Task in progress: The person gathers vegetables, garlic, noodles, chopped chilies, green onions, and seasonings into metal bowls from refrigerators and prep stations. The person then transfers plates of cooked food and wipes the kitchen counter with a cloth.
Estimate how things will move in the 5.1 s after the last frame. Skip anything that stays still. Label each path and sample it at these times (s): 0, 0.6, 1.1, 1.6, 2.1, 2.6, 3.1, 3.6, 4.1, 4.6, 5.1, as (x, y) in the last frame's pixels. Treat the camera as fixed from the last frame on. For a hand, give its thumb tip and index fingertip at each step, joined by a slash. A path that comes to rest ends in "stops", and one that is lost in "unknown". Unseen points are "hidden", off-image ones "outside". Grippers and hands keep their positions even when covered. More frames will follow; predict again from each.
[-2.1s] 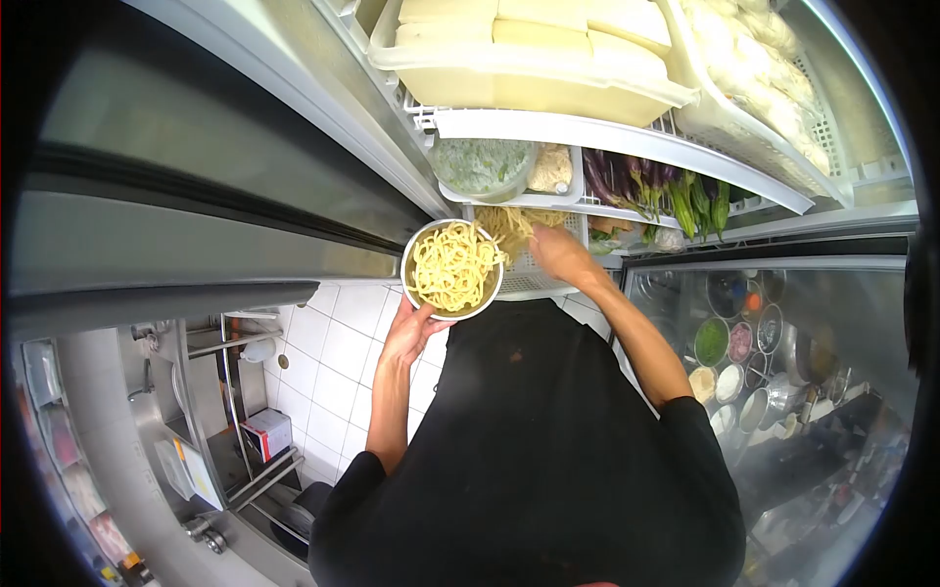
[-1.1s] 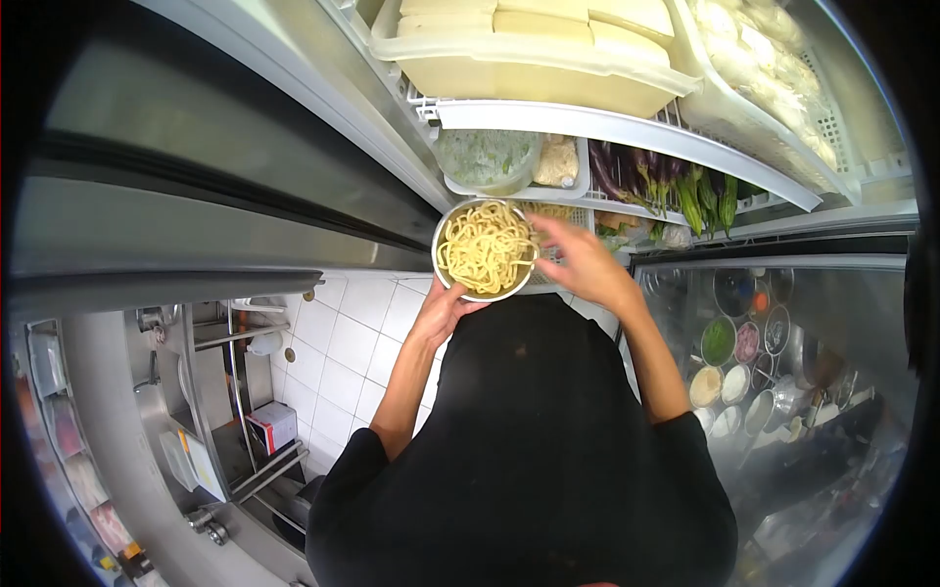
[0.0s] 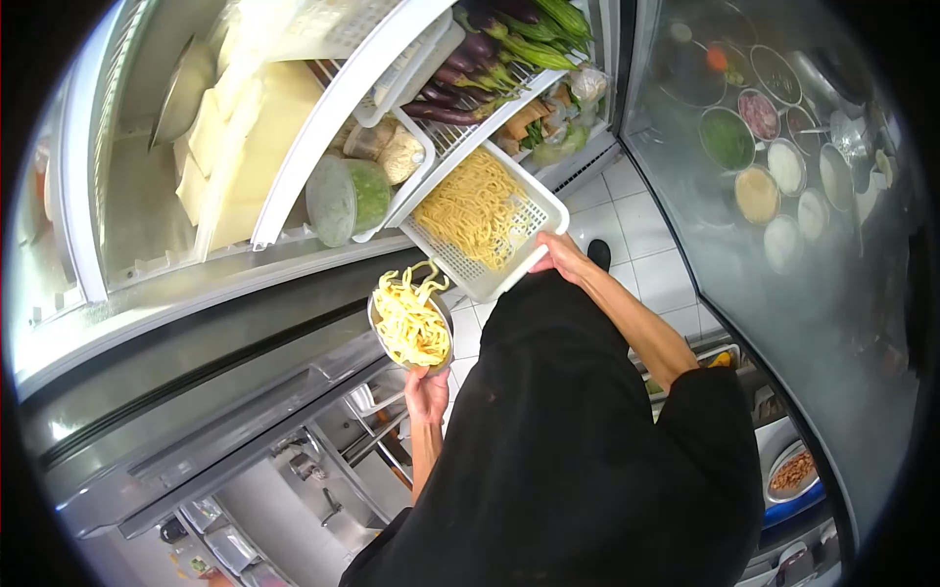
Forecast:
steel bowl of noodles: (411, 324) (442, 318) (496, 270) (457, 350) (426, 389) (432, 394) (421, 387) (410, 391) (429, 389) (459, 539) outside
white plastic noodle basket: (485, 220) (442, 198) (442, 198) (442, 198) (443, 196) (435, 204) (435, 204) (435, 204) hidden hidden hidden
glass refrigerator door: (786, 235) (786, 235) (786, 235) (786, 235) (786, 235) (786, 235) (789, 324) (477, 50) (444, 111) (320, 92) (320, 92)
left hand: (426, 367)/(420, 340) (445, 359)/(433, 334) (483, 313)/(481, 285) (441, 376)/(443, 348) (420, 415)/(417, 391) (428, 421)/(426, 398) (409, 411)/(411, 388) (402, 414)/(401, 391) (414, 409)/(416, 384) (434, 542)/(454, 529) outside
right hand: (535, 236)/(526, 238) (471, 223)/(460, 258) (466, 338)/(450, 319) (581, 307)/(582, 280) (439, 185)/(453, 171) (786, 463)/(798, 452) (668, 564)/(736, 516) (381, 391)/(366, 396) (331, 319)/(295, 309) outside/(495, 574) outside

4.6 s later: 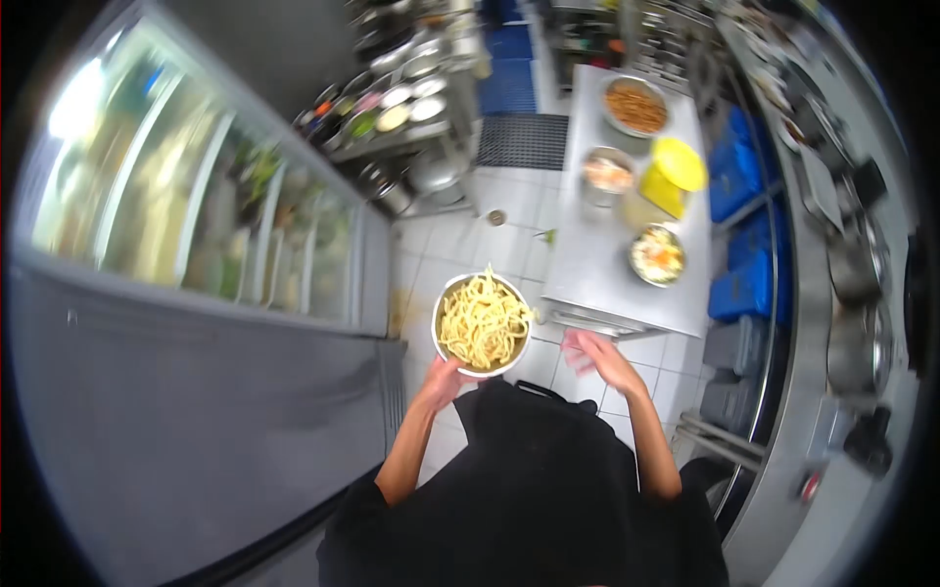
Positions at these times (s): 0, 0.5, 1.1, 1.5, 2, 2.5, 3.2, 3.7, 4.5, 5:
steel bowl of noodles: (482, 324) (738, 364) (811, 248) (807, 203) (773, 107) (721, 35) (699, 11) (721, 37) (786, 149) (789, 206)
left hand: (473, 355)/(475, 332) (723, 372)/(722, 356) (803, 257)/(796, 242) (803, 208)/(795, 199) (772, 110)/(765, 107) (721, 36)/(715, 36) (698, 13)/(691, 13) (731, 42)/(723, 45) (786, 134)/(788, 148) (790, 184)/(792, 204)
right hand: (585, 332)/(570, 332) (777, 382)/(775, 377) (837, 238)/(833, 227) (819, 198)/(817, 189) (790, 98)/(787, 95) (747, 32)/(744, 32) (711, 10)/(712, 13) (706, 28)/(705, 32) (753, 148)/(752, 160) (666, 239)/(652, 238)

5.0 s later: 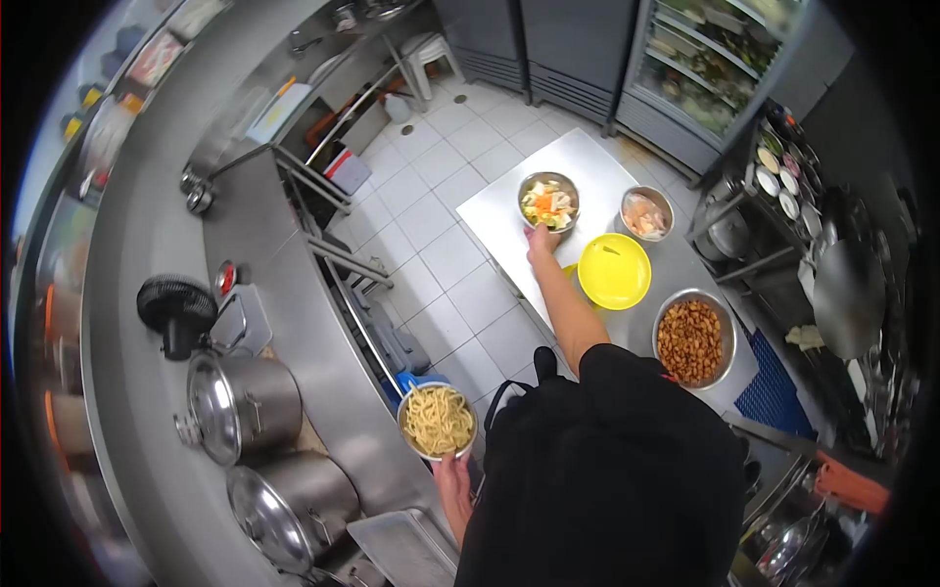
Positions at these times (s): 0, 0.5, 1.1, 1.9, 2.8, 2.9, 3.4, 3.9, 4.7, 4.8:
steel bowl of noodles: (436, 421) (486, 357) (619, 549) outside (782, 565) (782, 559) (785, 557) (778, 555) outside outside
steel bowl of mixed cut vegetables: (548, 203) (545, 337) outside outside outside outside outside outside outside outside
left hand: (453, 452)/(433, 435) (466, 366)/(471, 344) (596, 527)/(618, 515) outside (772, 563)/(777, 552) (773, 556)/(777, 546) (770, 556)/(774, 548) (766, 550)/(765, 545) outside outside
right hand: (540, 223)/(549, 226) (574, 369)/(578, 353) outside outside outside outside outside outside outside outside

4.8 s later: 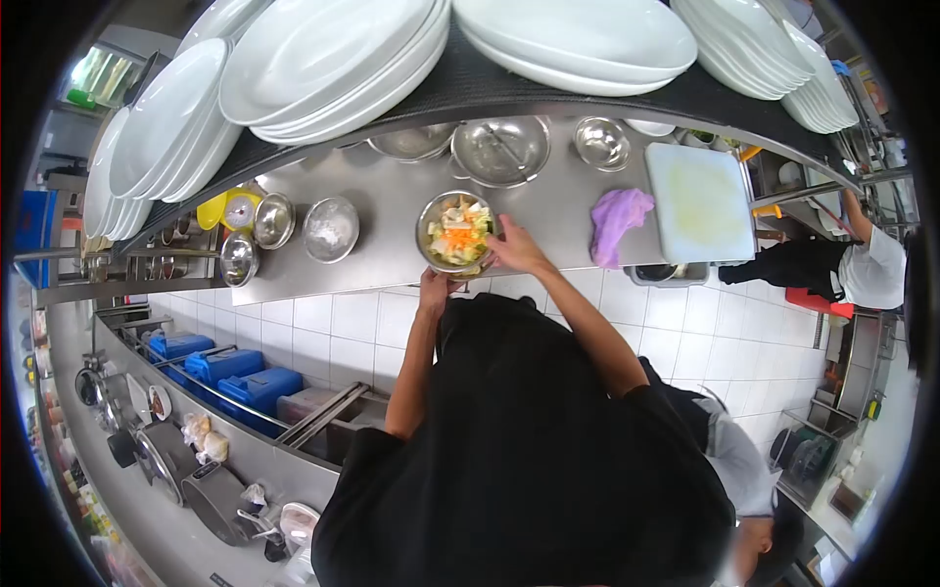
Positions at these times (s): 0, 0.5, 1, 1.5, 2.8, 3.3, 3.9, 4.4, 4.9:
steel bowl of noodles: (457, 266) (464, 242) (464, 242) (464, 242) hidden hidden hidden hidden hidden
steel bowl of mixed cut vegetables: (457, 230) (447, 214) stops
small steel bowl: (601, 144) (601, 144) (597, 194) (447, 305) (229, 378) (210, 373) (212, 373) (205, 346) (213, 346)
left hand: (448, 265)/(452, 260) (444, 258)/(445, 253) (461, 281)/(468, 277) (425, 319)/(438, 315) (228, 394)/(235, 387) (207, 383)/(213, 378) (210, 382)/(216, 379) (201, 356)/(207, 354) (209, 355)/(215, 353)
right hand: (488, 236)/(496, 222) (610, 159)/(613, 168) (616, 217)/(617, 219) (585, 253)/(583, 250) (208, 352)/(214, 357) (206, 312)/(209, 311) (232, 263)/(236, 249) (209, 264)/(218, 265) (233, 259)/(232, 250)

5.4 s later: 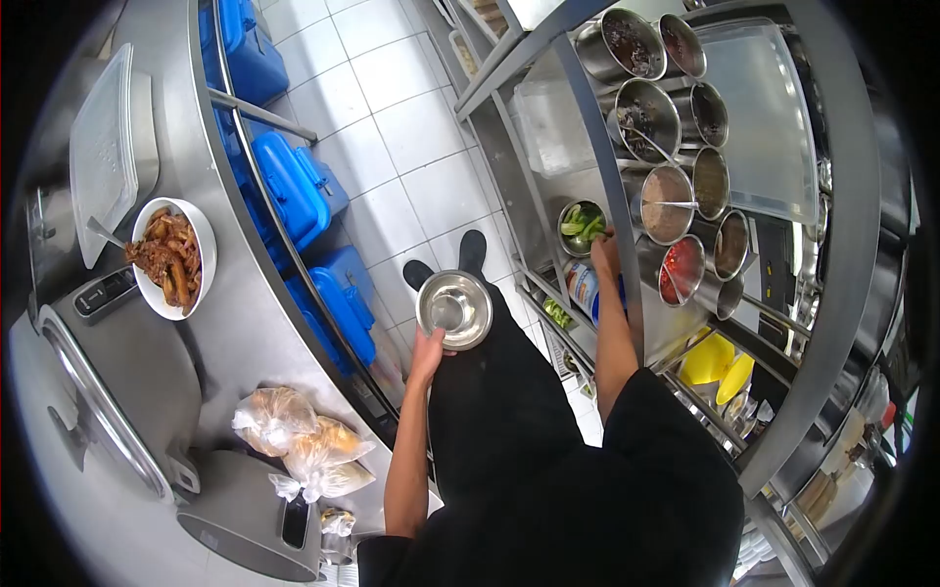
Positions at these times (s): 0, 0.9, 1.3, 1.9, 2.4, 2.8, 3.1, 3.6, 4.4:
small steel bowl: (454, 310) (482, 301) (524, 285) (609, 252) (640, 262) (663, 274) (676, 274) (736, 351) (743, 466)
green leafy vegetable pieces: (592, 230) (468, 306) (505, 292) (594, 250) (626, 253) (652, 268) (674, 259) (743, 331) (749, 453)
small metal chili spoon: (673, 283) (673, 283) (674, 271) (659, 275) (671, 296) (709, 312) hidden hidden hidden
pinch of chopped yellow-green chilies: hidden hidden hidden hidden hidden hidden hidden (845, 378) (768, 500)
left hand: (441, 329)/(435, 314) (464, 336)/(448, 296) (486, 324)/(484, 274) (585, 251)/(586, 226) (625, 247)/(619, 239) (656, 257)/(646, 255) (673, 252)/(665, 242) (745, 317)/(728, 296) (755, 451)/(747, 428)
right hand: (601, 237)/(608, 234) (582, 307)/(584, 292) (691, 287)/(693, 290) (679, 291)/(674, 291) (693, 325)/(685, 325) (734, 356)/(732, 352) (749, 387)/(744, 385) (835, 398)/(842, 375) (758, 513)/(769, 496)

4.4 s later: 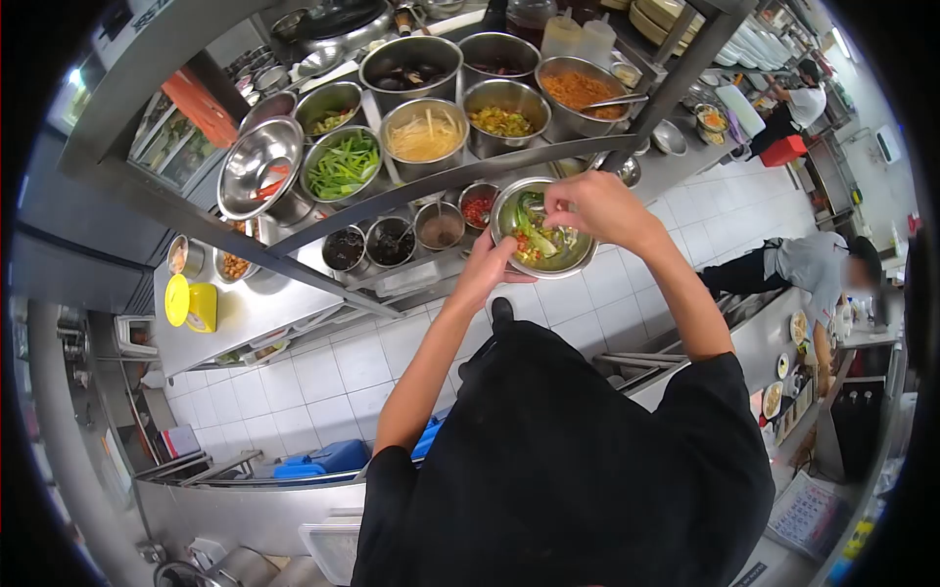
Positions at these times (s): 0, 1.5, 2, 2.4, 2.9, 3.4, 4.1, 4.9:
small steel bowl: (542, 227) (550, 224) (525, 223) (525, 218) (539, 207) (527, 234) (440, 306) (435, 290)
green leafy vegetable pieces: (532, 227) (540, 219) (515, 225) (516, 220) (526, 209) (514, 230) (428, 309) (425, 295)
pinch of chopped yellow-green chilies: (551, 217) (556, 234) (531, 231) (536, 224) (547, 213) (536, 236) (445, 303) (439, 289)
long metal spoon: (614, 103) (614, 103) (593, 102) (580, 99) (624, 111) (614, 97) stops
left hand: (517, 240)/(522, 226) (527, 227)/(526, 216) (494, 227)/(495, 223) (493, 222)/(494, 217) (505, 212)/(506, 198) (498, 246)/(498, 228) (436, 330)/(429, 313) (434, 311)/(421, 297)
right hand: (558, 225)/(551, 214) (649, 243)/(639, 238) (609, 98)/(614, 97) (599, 93)/(598, 92) (645, 116)/(639, 109) (639, 103)/(635, 96) (447, 233)/(445, 229) (440, 224)/(443, 221)

